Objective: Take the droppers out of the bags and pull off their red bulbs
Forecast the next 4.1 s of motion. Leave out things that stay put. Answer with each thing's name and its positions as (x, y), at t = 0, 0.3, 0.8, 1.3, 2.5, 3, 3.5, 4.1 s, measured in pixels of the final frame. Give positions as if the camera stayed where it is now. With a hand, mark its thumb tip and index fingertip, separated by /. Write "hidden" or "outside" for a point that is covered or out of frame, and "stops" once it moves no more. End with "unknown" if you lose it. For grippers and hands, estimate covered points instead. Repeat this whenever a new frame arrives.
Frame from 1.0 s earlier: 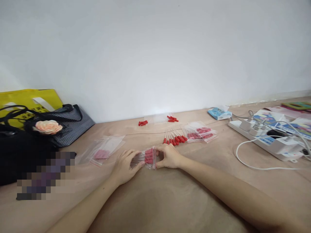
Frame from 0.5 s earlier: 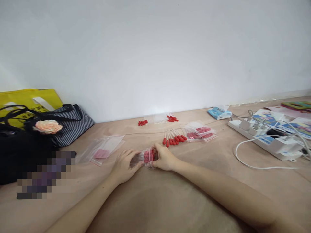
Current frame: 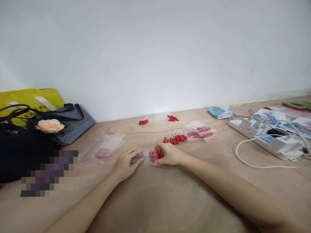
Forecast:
bunch of red-bulb droppers: (152, 155) (154, 153) (155, 149) (174, 128) (166, 139) stops
red-bulb dropper: hidden hidden (147, 154) (147, 154) (145, 157) (146, 158) (151, 157) (176, 134)
left hand: (143, 159)/(144, 153) (142, 158)/(144, 153) (140, 156)/(141, 151) (138, 158)/(139, 153) (163, 139)/(159, 135) (144, 154)/(146, 150) (146, 166)/(148, 152) (145, 165)/(148, 157)
right hand: (157, 165)/(156, 153) (158, 160)/(156, 153) (155, 155)/(155, 147) (175, 127)/(177, 124) (167, 146)/(167, 141) (156, 158)/(156, 156) (155, 159)/(156, 160) (175, 136)/(177, 137)

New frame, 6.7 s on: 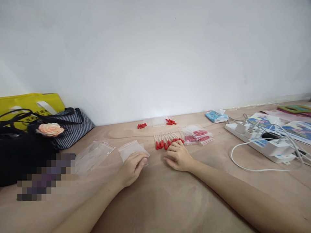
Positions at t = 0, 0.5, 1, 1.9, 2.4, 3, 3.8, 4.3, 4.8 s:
clear zip bag: (132, 152) (139, 153) (131, 151) (113, 156) stops
clear zip bag: (134, 155) (139, 159) (143, 163) (144, 159) stops
bunch of red-bulb droppers: hidden (141, 162) (144, 164) (147, 160) (147, 158) stops
left hand: (146, 159)/(148, 159) (142, 158)/(143, 154) (132, 153)/(129, 147) (149, 167)/(150, 171) (149, 167)/(151, 168) (150, 165)/(151, 169) (150, 167)/(149, 169) (150, 166)/(149, 168) (152, 162)/(153, 166)
right hand: (165, 159)/(165, 158) (152, 172)/(147, 168) (160, 166)/(155, 169) (158, 166)/(157, 165) (158, 160)/(160, 161) (159, 163)/(157, 165) (157, 165)/(158, 164) (155, 166)/(158, 162) (155, 163)/(155, 164)

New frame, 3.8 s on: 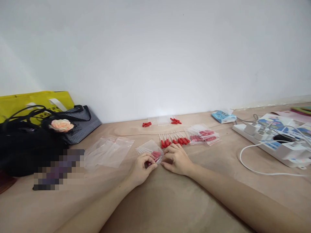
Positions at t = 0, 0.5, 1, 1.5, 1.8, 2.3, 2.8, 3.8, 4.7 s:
clear zip bag: (150, 153) (150, 153) (150, 154) (151, 153) (151, 151) (150, 151) (150, 152) (150, 165) (150, 166)
bunch of red-bulb droppers: (153, 155) (153, 154) (154, 155) (154, 155) (154, 153) (154, 154) (154, 156) (154, 165) (154, 165)
left hand: (156, 164)/(155, 166) (156, 163)/(155, 166) (158, 160)/(159, 164) (155, 159)/(155, 164) (155, 159)/(155, 163) (154, 158)/(158, 155) (149, 155)/(151, 154) (149, 174)/(149, 163) (149, 173)/(149, 161)
right hand: (163, 163)/(163, 162) (161, 163)/(163, 160) (161, 161)/(161, 162) (160, 161)/(165, 160) (156, 155)/(161, 163) (157, 157)/(158, 165) (158, 162)/(160, 169) (162, 165)/(157, 163) (160, 175)/(157, 164)

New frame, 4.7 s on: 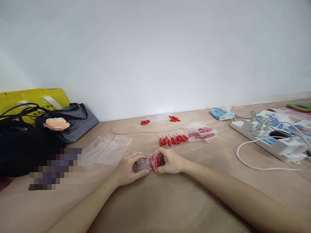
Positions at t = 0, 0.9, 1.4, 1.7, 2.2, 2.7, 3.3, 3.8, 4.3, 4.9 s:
bunch of red-bulb droppers: (153, 163) (156, 160) (162, 157) (164, 157) (186, 134) (166, 139) (164, 141) (163, 140) hidden hidden
left hand: (148, 171)/(148, 159) (147, 170)/(147, 158) (147, 170)/(147, 158) (147, 170)/(147, 157) (144, 150)/(144, 150) (164, 142)/(158, 138) (162, 148)/(159, 138) (162, 146)/(160, 139) (153, 146)/(152, 143) (150, 173)/(155, 160)
right hand: (158, 173)/(156, 162) (161, 168)/(160, 161) (164, 165)/(163, 159) (162, 166)/(160, 161) (184, 137)/(182, 136) (168, 137)/(165, 136) (170, 143)/(165, 134) (167, 147)/(166, 141) (168, 145)/(168, 146) (161, 167)/(160, 162)

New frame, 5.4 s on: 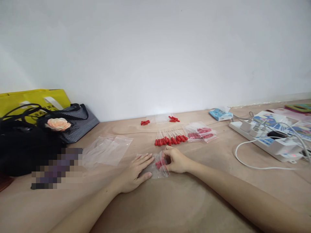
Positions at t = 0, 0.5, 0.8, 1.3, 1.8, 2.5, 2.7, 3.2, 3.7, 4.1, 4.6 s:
clear zip bag: (154, 166) (153, 165) (146, 167) (141, 174) (110, 151) (110, 150) (110, 150) (110, 153) stops
clear zip bag: (200, 129) (200, 129) (200, 129) (200, 129) (200, 129) (197, 129) (201, 129) (158, 166) (151, 166) stops
pair of red-bulb droppers: (159, 164) (167, 155) (184, 126) (178, 137) (175, 139) hidden hidden hidden hidden hidden hidden
left hand: (151, 174)/(156, 158) (150, 173)/(154, 158) (144, 157)/(145, 158) (140, 161)/(136, 163) (104, 148)/(101, 148) (122, 151)/(122, 149) (125, 152)/(125, 150) (139, 154)/(140, 150) (148, 160)/(151, 158) (166, 175)/(168, 158) (165, 180)/(168, 154)
right hand: (161, 171)/(164, 164) (169, 159)/(171, 153) (185, 128)/(188, 126) (177, 139)/(176, 139) (170, 142)/(173, 141) (200, 134)/(199, 133) (204, 123)/(203, 123) (161, 149)/(166, 150) (168, 161)/(170, 155) (169, 169)/(167, 170) (171, 168)/(167, 168)

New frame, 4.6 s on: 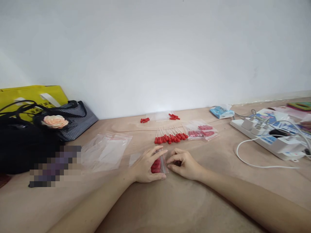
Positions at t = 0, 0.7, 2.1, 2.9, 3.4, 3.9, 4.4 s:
left hand: (164, 178)/(167, 152) (165, 178)/(166, 156) (162, 162)/(166, 165) (162, 165)/(165, 167) (162, 163)/(163, 167) (161, 160)/(162, 165) (161, 159)/(164, 165)
right hand: (170, 166)/(167, 167) (167, 167)/(164, 164) (168, 165)/(172, 169) (169, 167)/(172, 171) (170, 168)/(173, 172) (168, 165)/(169, 167) (170, 161)/(172, 165)

